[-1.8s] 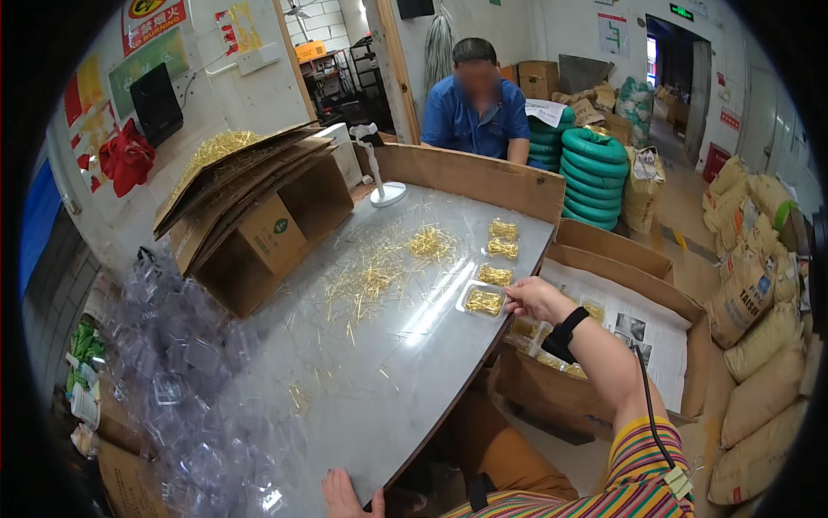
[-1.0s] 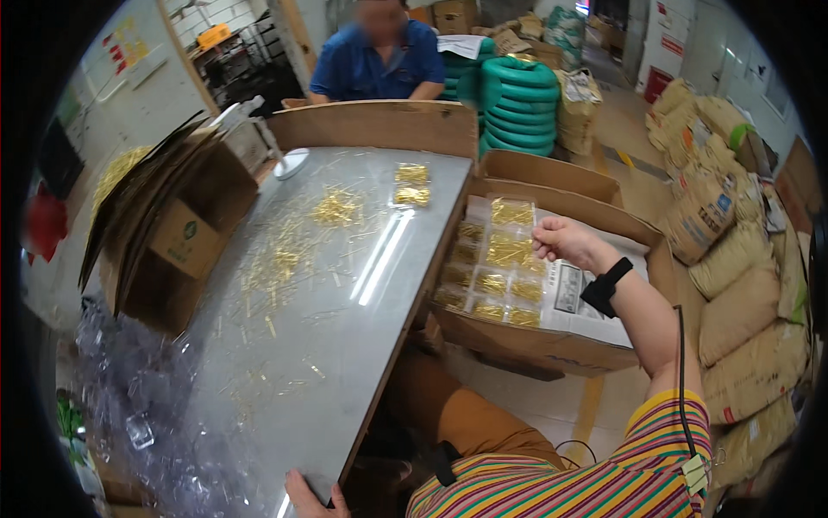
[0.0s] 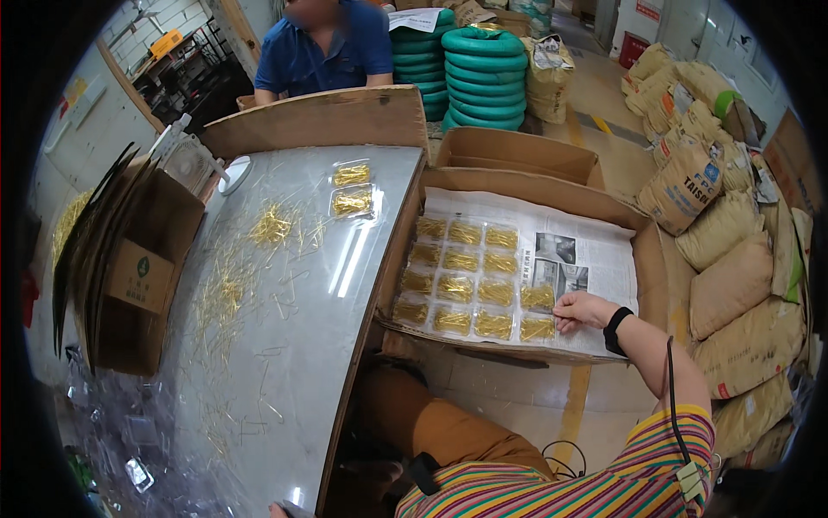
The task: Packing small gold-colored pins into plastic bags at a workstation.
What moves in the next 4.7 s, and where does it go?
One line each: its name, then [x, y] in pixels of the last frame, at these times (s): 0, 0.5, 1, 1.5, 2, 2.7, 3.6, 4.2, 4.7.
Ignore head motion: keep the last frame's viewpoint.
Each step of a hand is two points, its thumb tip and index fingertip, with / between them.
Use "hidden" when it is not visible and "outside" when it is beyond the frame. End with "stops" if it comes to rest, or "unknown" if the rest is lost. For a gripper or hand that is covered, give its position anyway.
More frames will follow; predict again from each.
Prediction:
pair of clear trays filled with gold pins: [352, 189] [352, 189] [359, 188] [363, 188] [404, 186] [552, 246] [537, 258] hidden hidden
right hand: [553, 309]/[556, 317] [536, 268]/[543, 276] [384, 182]/[390, 189] [386, 179]/[392, 185] [424, 180]/[425, 187] [563, 244]/[566, 249] [533, 219]/[529, 215] [524, 240]/[512, 227] [515, 220]/[507, 210]

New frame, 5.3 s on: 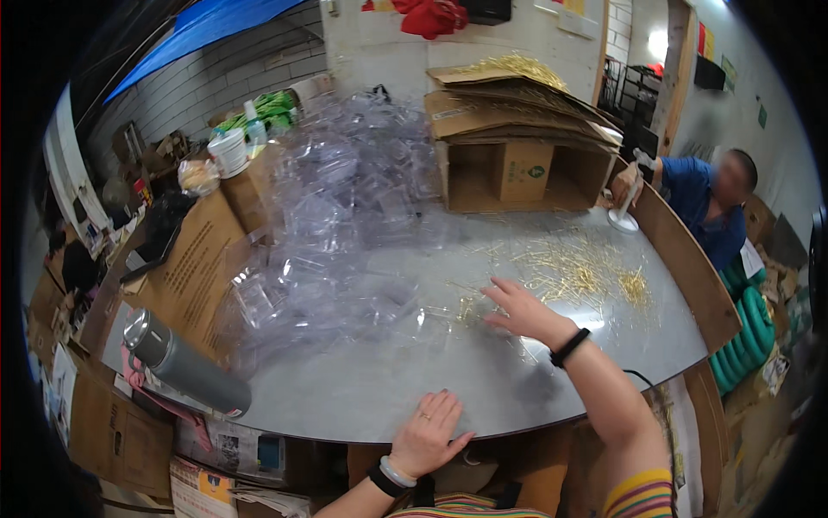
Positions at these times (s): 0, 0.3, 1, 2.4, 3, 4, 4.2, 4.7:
small bunch of gold pins: [471, 311] [487, 307] [506, 369] [459, 392] [466, 400] [448, 403] [445, 406] [473, 400]
left hand: [469, 433]/[458, 404] [473, 433]/[463, 404] [467, 430]/[453, 399] [461, 421]/[444, 375] [470, 423]/[449, 376] [434, 431]/[429, 381] [443, 430]/[438, 382] [469, 425]/[465, 385]
right hand: [488, 319]/[483, 289] [465, 295]/[471, 272] [544, 383]/[559, 350] [492, 402]/[484, 394] [487, 367]/[471, 353] [451, 423]/[467, 380] [455, 422]/[454, 389] [488, 411]/[482, 385]

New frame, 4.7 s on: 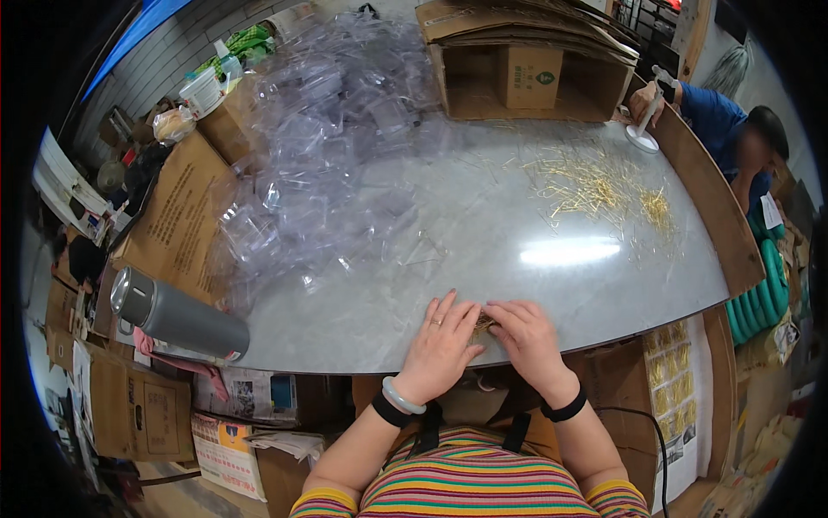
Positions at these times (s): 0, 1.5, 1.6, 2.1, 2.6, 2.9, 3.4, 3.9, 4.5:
small bunch of gold pins: [483, 321] [436, 335] [435, 336] [438, 329] [451, 334] [470, 331] [450, 326] [454, 328] [470, 332]
left hand: [479, 350]/[474, 304] [450, 343]/[442, 297] [451, 346]/[438, 303] [429, 344]/[433, 311] [449, 353]/[446, 307] [464, 345]/[460, 304] [465, 341]/[447, 295] [439, 350]/[422, 317] [464, 346]/[459, 306]
right hand: [500, 334]/[492, 304] [448, 339]/[443, 312] [448, 341]/[444, 317] [446, 347]/[446, 312] [459, 345]/[465, 303] [479, 350]/[478, 292] [468, 352]/[463, 321] [477, 341]/[473, 325] [476, 349]/[483, 304]

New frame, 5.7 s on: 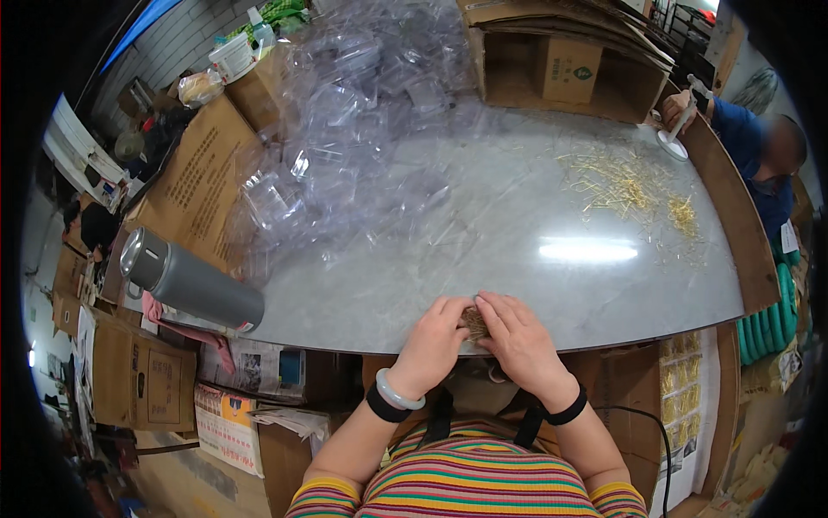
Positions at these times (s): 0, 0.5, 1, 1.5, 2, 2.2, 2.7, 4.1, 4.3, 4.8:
small bunch of gold pins: [474, 321] [507, 325] [508, 320] [509, 318] [506, 320] [500, 320] [478, 327] [509, 314] [512, 314] [505, 313]
clear plastic tray: [453, 238] [453, 238] [453, 238] [453, 238] [453, 238] [453, 238] [453, 238] [478, 285] [492, 276] [470, 391]
left hand: [465, 333]/[469, 305] [493, 353]/[500, 299] [491, 343]/[500, 301] [489, 341]/[500, 303] [487, 337]/[498, 301] [484, 338]/[491, 294] [480, 345]/[479, 279] [461, 304]/[468, 315] [470, 303]/[477, 312] [446, 394]/[444, 402]
right hand: [485, 340]/[482, 301] [527, 339]/[533, 294] [511, 336]/[527, 281] [532, 352]/[532, 343] [507, 351]/[519, 305] [511, 340]/[526, 287] [493, 340]/[487, 308] [535, 328]/[525, 304] [536, 328]/[527, 303] [528, 330]/[516, 304]

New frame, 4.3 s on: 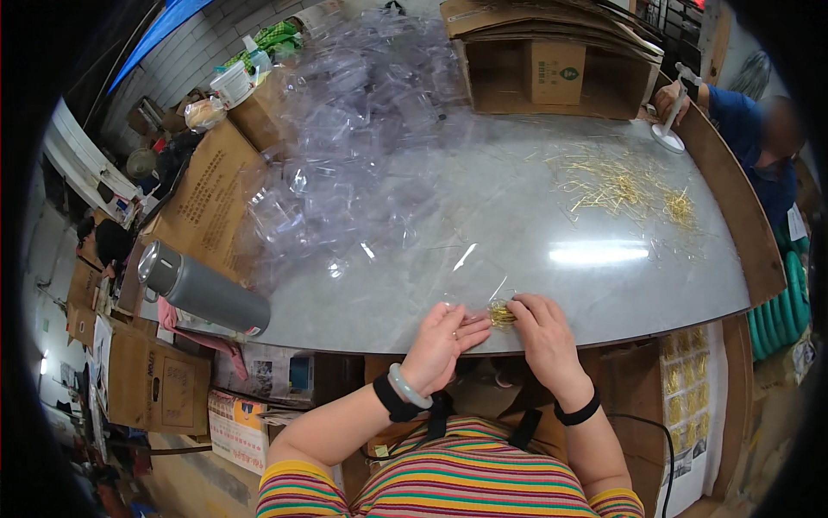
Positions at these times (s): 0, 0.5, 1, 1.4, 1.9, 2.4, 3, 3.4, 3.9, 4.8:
small bunch of gold pins: [501, 315] [494, 315] [450, 380] [466, 326] [484, 321] [488, 315] [493, 322] [497, 324] [498, 321] [493, 318]
clear plastic tray: [476, 278] [462, 391] [450, 382] [467, 329] [481, 323] [485, 318] [491, 321] [497, 324] [495, 320] [492, 319]
left hand: [457, 305]/[465, 314] [441, 394]/[438, 402] [443, 386]/[448, 392] [451, 341]/[446, 344] [468, 347]/[460, 308] [474, 348]/[464, 296] [489, 349]/[485, 295] [494, 350]/[492, 303] [496, 347]/[489, 301] [490, 342]/[482, 297]
right hand: [525, 328]/[514, 304] [518, 330]/[504, 305] [479, 396]/[464, 375] [485, 343]/[480, 322] [492, 333]/[493, 302] [502, 333]/[496, 302] [509, 331]/[513, 301] [512, 325]/[520, 306] [518, 335]/[523, 318] [506, 326]/[516, 303]

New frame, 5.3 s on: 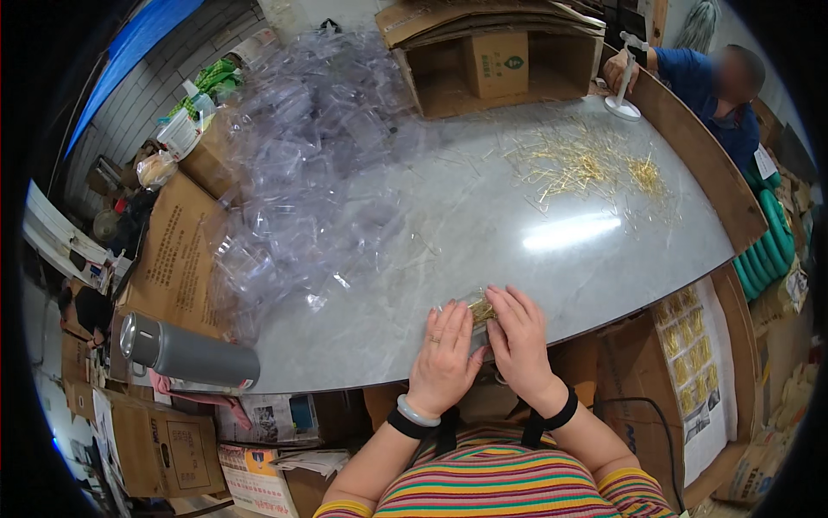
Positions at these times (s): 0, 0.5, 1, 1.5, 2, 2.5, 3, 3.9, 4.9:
small bunch of gold pins: [480, 311] [468, 321] [463, 312] [463, 312] [420, 328] [379, 326] [370, 316] stops
clear plastic tray: [477, 312] [468, 323] [460, 311] [460, 310] [418, 327] [376, 327] [370, 316] stops
handful of loose gold pins: [552, 181] [552, 181] [552, 171] [512, 191] [459, 246] [466, 268] [489, 295] [484, 289] [483, 324]
left hand: [478, 352]/[468, 309] [479, 351]/[462, 307] [481, 351]/[467, 315] [478, 350]/[469, 315] [431, 353]/[424, 322] [396, 345]/[394, 316] [440, 353]/[435, 321] [487, 337]/[476, 296] [468, 335]/[460, 293]
right hand: [487, 327]/[493, 292] [483, 333]/[480, 291] [529, 202]/[534, 185] [555, 190]/[552, 175] [455, 278]/[455, 234] [467, 292]/[457, 257] [489, 327]/[494, 281] [496, 301]/[498, 273] [498, 339]/[491, 297]

